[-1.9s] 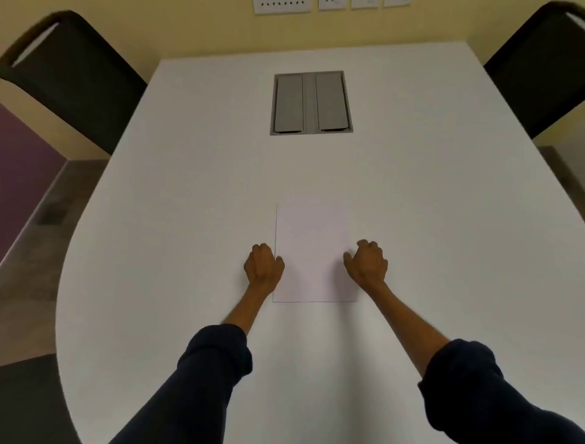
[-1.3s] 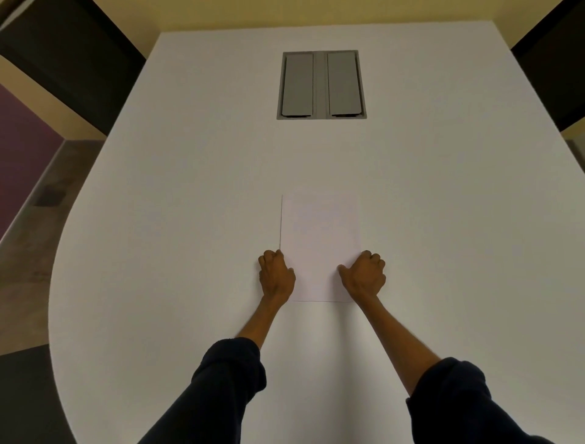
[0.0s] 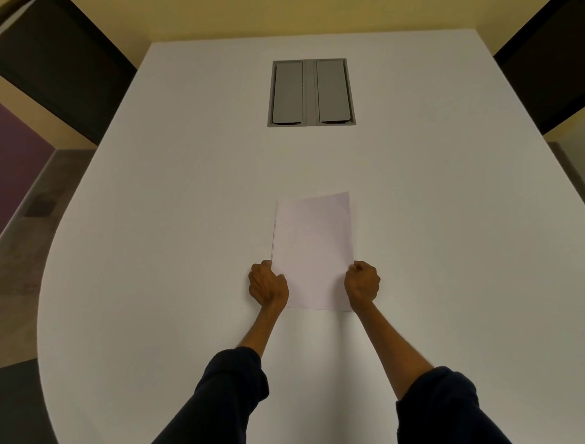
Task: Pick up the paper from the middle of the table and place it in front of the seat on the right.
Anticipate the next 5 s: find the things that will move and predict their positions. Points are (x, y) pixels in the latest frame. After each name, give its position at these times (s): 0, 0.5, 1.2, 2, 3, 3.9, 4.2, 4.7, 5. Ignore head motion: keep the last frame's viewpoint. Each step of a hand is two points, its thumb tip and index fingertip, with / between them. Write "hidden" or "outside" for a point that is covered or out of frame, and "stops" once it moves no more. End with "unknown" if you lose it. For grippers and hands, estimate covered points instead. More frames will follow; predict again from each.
white paper sheet: (313, 250) (314, 254) (317, 236) (347, 248) outside outside outside (575, 308) (551, 317)
left hand: (280, 277)/(270, 264) (281, 265)/(279, 270) (276, 255)/(274, 268) (288, 274)/(289, 282) outside outside outside (581, 361)/(568, 367) (551, 364)/(554, 374)
right hand: (355, 270)/(351, 266) (353, 263)/(352, 266) (360, 265)/(354, 263) (402, 282)/(398, 291) outside outside outside outside (567, 291)/outside

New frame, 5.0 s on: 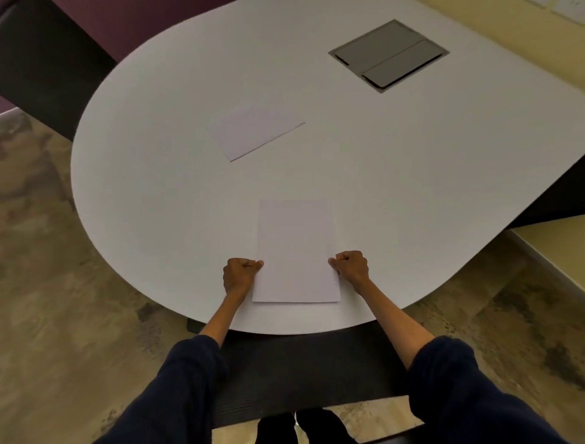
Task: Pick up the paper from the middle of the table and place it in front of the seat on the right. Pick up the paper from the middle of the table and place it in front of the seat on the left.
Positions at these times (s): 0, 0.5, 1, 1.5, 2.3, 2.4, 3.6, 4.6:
left hand: (263, 263)/(260, 271) (266, 266)/(257, 276) (280, 287)/(264, 250) (279, 287)/(264, 250) (232, 238)/(214, 217) (217, 237)/(196, 215) outside (112, 75)/(121, 77)
right hand: (333, 264)/(346, 266) (330, 262)/(337, 259) (314, 281)/(322, 246) (314, 281)/(322, 246) (276, 221)/(296, 200) (259, 216)/(280, 192) outside (156, 86)/(180, 88)

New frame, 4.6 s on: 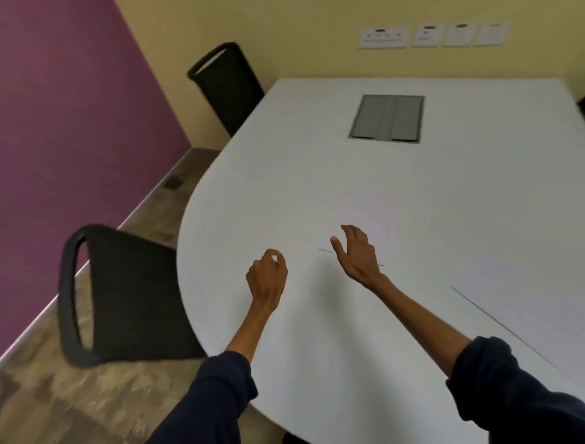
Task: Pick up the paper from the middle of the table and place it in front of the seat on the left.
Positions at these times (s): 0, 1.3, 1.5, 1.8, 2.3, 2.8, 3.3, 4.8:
white paper sheet: (359, 226) (359, 226) (360, 223) (360, 222) (361, 219) (372, 191) (439, 190) outside
left hand: (277, 255)/(275, 253) (338, 231)/(326, 222) (337, 233)/(326, 224) (336, 233)/(327, 222) (330, 222)/(326, 225) (335, 202)/(328, 208) (381, 199)/(376, 208) outside
right hand: (336, 238)/(344, 227) (376, 241)/(396, 240) (375, 242)/(395, 237) (374, 243)/(392, 234) (389, 232)/(389, 236) (404, 213)/(403, 217) (480, 230)/(476, 232) outside

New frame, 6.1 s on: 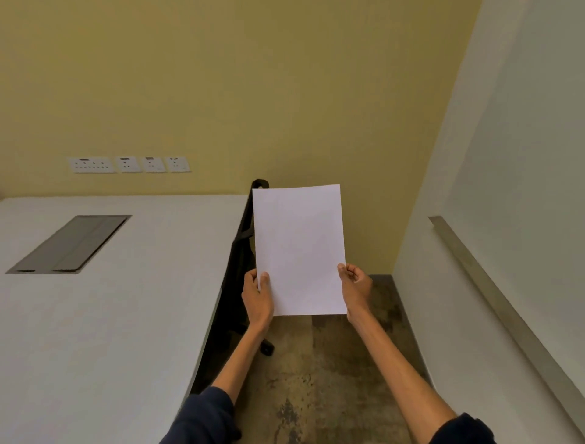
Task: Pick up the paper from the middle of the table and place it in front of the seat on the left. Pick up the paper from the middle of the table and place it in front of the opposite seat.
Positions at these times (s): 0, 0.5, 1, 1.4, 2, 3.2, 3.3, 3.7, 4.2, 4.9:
white paper sheet: (300, 250) (281, 190) (243, 169) (198, 189) (184, 225) (192, 239) stops
left hand: (265, 273)/(263, 273) (257, 211)/(261, 218) (232, 191)/(237, 196) (194, 210)/(196, 215) (186, 241)/(189, 246) (191, 258)/(194, 262) (191, 257)/(193, 261) (206, 250)/(183, 256) (204, 256)/(183, 258) (168, 231)/(157, 239)
right hand: (339, 266)/(339, 268) (313, 198)/(311, 202) (267, 169)/(268, 171) (220, 181)/(221, 183) (202, 218)/(203, 219) (207, 231)/(205, 230) (206, 230)/(205, 229) (211, 237)/(195, 234) (213, 239)/(195, 234) (173, 219)/(167, 223)

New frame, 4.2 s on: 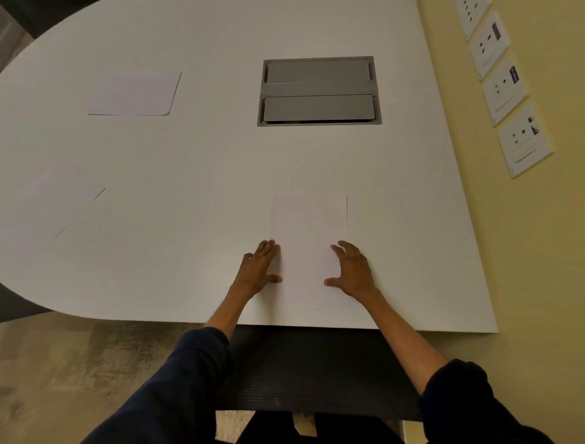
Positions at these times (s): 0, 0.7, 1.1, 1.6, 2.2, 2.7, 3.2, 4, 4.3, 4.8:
left hand: (280, 278)/(276, 245) (237, 230)/(234, 216) (42, 258)/(22, 236) outside outside outside outside outside outside outside
right hand: (324, 282)/(335, 245) (289, 220)/(293, 209) (136, 197)/(146, 179) outside outside outside outside outside outside outside

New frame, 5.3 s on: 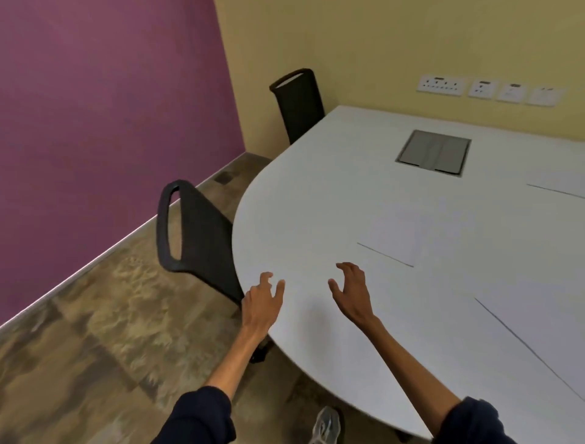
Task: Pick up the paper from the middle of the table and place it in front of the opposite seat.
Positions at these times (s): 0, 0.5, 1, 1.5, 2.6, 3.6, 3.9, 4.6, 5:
white paper sheet: (399, 233) (399, 233) (399, 233) (399, 233) (400, 227) (398, 201) (371, 188) (214, 181) (106, 204)
left hand: (282, 281)/(272, 276) (338, 232)/(328, 226) (367, 227)/(356, 219) (378, 238)/(361, 224) (374, 232)/(367, 236) (366, 209)/(365, 215) (335, 200)/(335, 205) (179, 212)/(182, 212) (63, 241)/(68, 242)
right hand: (332, 282)/(338, 267) (376, 245)/(380, 239) (404, 242)/(410, 242) (406, 245)/(426, 250) (412, 245)/(425, 251) (422, 223)/(418, 227) (394, 212)/(393, 215) (247, 201)/(249, 204) (146, 223)/(148, 227)

